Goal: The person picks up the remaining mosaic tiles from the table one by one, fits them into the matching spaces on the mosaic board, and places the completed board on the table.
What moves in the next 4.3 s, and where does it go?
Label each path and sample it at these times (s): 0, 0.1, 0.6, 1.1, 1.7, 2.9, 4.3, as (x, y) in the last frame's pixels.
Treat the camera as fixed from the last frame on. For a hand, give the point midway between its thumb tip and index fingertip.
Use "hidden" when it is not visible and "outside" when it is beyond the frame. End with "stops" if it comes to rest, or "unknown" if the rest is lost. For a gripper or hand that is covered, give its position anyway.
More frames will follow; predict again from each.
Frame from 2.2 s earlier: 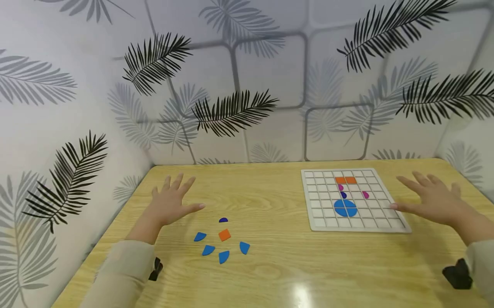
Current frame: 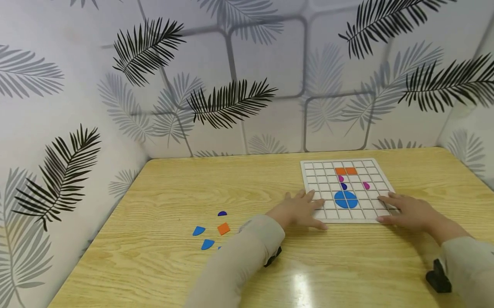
white grid mosaic board: (348, 190) (348, 190) (348, 190) (345, 192) (333, 195) (306, 197) (305, 197)
right hand: (368, 204) (368, 204) (368, 204) (364, 206) (353, 210) (327, 211) (343, 214)

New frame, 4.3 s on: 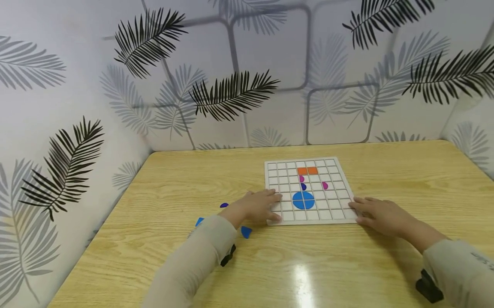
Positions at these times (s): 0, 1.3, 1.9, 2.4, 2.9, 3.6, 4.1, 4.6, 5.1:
left hand: (281, 202) (252, 195) (232, 197) (216, 206) (211, 210) (208, 215) stops

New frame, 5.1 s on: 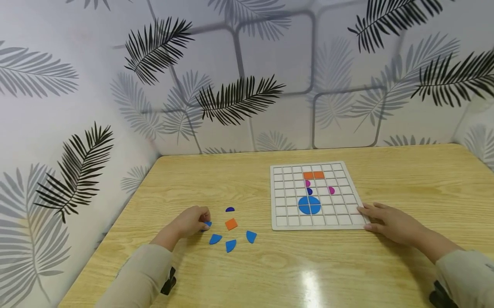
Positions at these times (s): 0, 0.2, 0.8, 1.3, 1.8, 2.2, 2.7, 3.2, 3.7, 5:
blue quarter-circle tile: (208, 224) (208, 224) (210, 225) (222, 217) (241, 216) (256, 214) (277, 212) (298, 211) (315, 206) (340, 204)
left hand: (213, 218) (213, 218) (215, 216) (226, 210) (243, 208) (257, 207) (278, 205) (297, 203) (310, 200) (335, 196)

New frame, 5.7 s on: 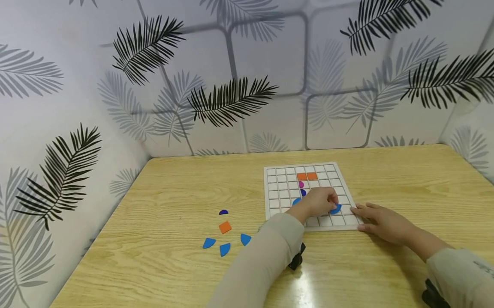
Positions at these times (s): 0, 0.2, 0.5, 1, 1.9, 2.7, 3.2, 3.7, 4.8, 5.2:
left hand: (331, 201) (331, 202) (330, 203) (329, 204) (329, 205) (319, 197) (303, 194) (283, 195) (235, 215) (222, 225)

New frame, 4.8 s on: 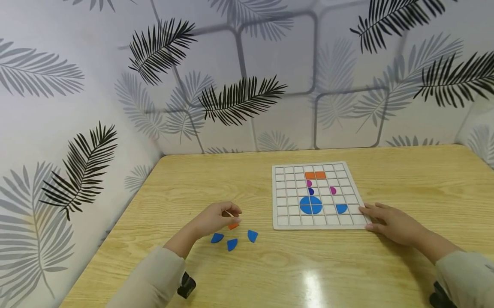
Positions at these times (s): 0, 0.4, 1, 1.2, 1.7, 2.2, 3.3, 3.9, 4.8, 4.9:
blue quarter-circle tile: (217, 238) (217, 238) (219, 237) (219, 237) (218, 237) (219, 237) (231, 225) (260, 216) (298, 206) (302, 205)
left hand: (243, 211) (230, 221) (226, 229) (223, 231) (221, 232) (219, 231) (233, 219) (259, 209) (294, 199) (299, 198)

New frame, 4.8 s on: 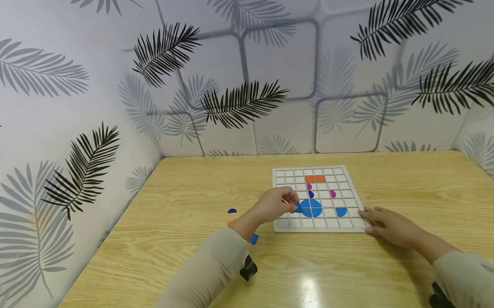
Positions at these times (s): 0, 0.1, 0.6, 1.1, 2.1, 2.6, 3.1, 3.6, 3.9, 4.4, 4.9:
blue quarter-circle tile: (299, 208) (302, 207) (316, 206) (324, 208) (332, 211) stops
left hand: (295, 201) (300, 200) (310, 199) (319, 201) (327, 205) (328, 206) (328, 206) (328, 206) (328, 207) (326, 202) (318, 201)

